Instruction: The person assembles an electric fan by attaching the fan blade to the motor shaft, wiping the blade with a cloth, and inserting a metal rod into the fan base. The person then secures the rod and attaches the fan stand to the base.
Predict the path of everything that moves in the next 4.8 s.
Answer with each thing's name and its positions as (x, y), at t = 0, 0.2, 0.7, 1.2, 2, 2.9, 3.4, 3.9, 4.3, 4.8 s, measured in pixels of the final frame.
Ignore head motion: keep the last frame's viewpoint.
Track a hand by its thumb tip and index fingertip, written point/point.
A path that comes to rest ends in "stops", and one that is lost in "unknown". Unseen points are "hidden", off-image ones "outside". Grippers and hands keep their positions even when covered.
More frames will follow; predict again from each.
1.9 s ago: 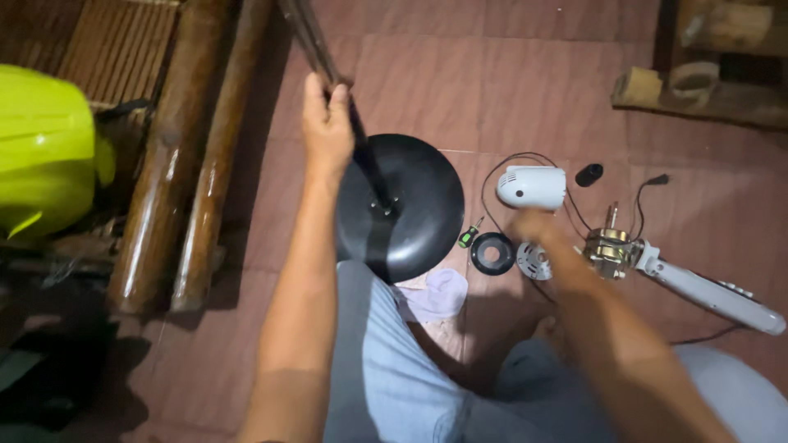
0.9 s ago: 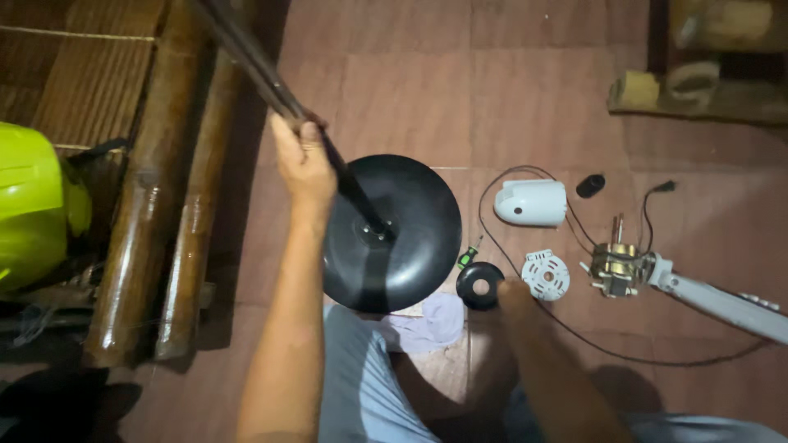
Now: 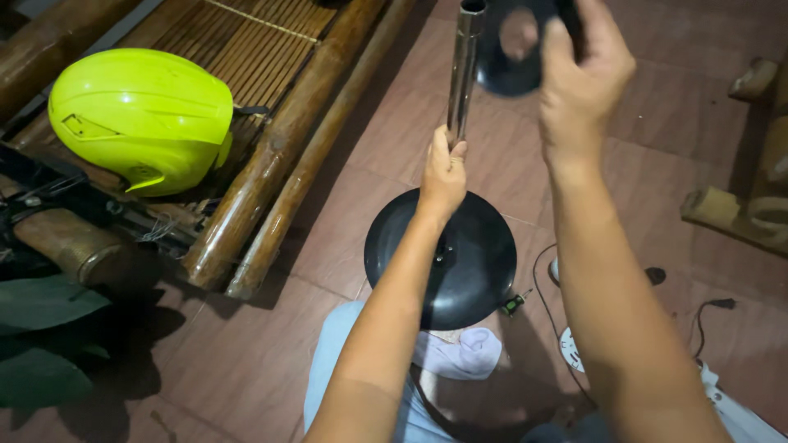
fan stand with metal pole and round black base: (448, 225) (445, 227) (441, 225) (439, 224) (439, 224) (441, 216) (442, 203) (438, 221) (442, 223) (466, 209)
black plastic ring cover: (517, 39) (423, 54) (443, 141) (444, 139) (433, 146) (432, 152) (441, 219) (434, 251) stops
left hand: (462, 143)/(452, 123) (458, 142)/(455, 131) (466, 149)/(463, 131) (453, 142)/(453, 141) (450, 173)/(448, 157) (406, 155)/(398, 138) (425, 214)/(413, 184) (445, 160)/(436, 126) (438, 149)/(431, 144) (437, 147)/(427, 136)
right hand: (551, 29)/outside (453, 77)/(429, 49) (451, 177)/(450, 150) (450, 141)/(454, 122) (434, 137)/(450, 126) (440, 141)/(449, 115) (441, 142)/(451, 122) (437, 145)/(455, 135) (471, 175)/(483, 165) (586, 237)/(589, 238)

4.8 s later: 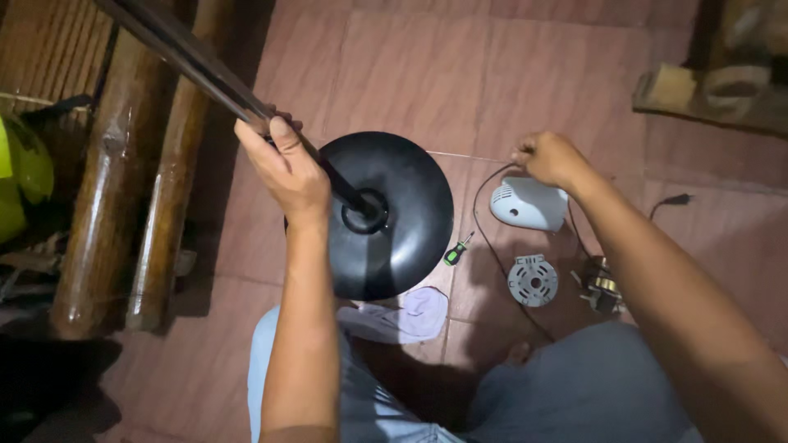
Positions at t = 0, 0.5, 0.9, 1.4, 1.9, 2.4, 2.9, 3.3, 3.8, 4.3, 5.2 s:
fan stand with metal pole and round black base: (345, 192) (358, 204) (359, 211) (386, 217) (390, 221) (389, 221) (375, 193) stops
black plastic ring cover: (364, 212) (376, 215) (369, 217) (402, 223) stops
black plastic locking sleeve: (579, 188) (579, 188) (579, 188) (579, 188) (579, 188) (579, 188) (579, 188) (579, 188) (579, 188) (596, 185) (586, 187)
left hand: (277, 122)/(264, 105) (305, 122)/(272, 107) (356, 117)/(326, 103) (374, 132)/(349, 112) (378, 136)/(358, 113) (376, 131)/(352, 107) (406, 145)/(308, 94) (394, 199)/(315, 176) (532, 215)/(511, 194) (562, 216)/(545, 194) (567, 211)/(551, 193)
right hand: (515, 159)/(520, 157) (441, 159)/(439, 155) (426, 166)/(422, 159) (467, 164)/(465, 162) (486, 176)/(486, 173) (486, 189)/(486, 184) (504, 187)/(503, 180) (555, 179)/(556, 176) (573, 183)/(574, 181) (589, 203)/(588, 192) (578, 197)/(576, 189)

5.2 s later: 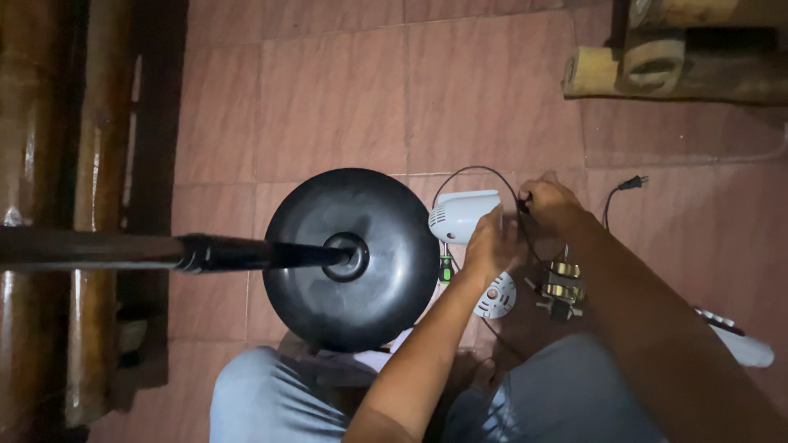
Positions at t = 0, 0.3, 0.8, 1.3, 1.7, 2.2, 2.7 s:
fan stand with metal pole and round black base: (289, 255) (289, 255) (289, 255) (290, 296) (314, 277) (309, 262) (297, 267)
black plastic locking sleeve: (524, 203) (501, 207) hidden hidden hidden outside (16, 372)
left hand: (514, 225)/(497, 207) (489, 221)/(473, 199) (298, 235)/(240, 183) (223, 198)/(155, 144) (258, 180)/(214, 141) (265, 186)/(197, 112) (284, 192)/(254, 146)
right hand: (528, 204)/(525, 196) (509, 197)/(504, 186) (311, 188)/(290, 130) unknown

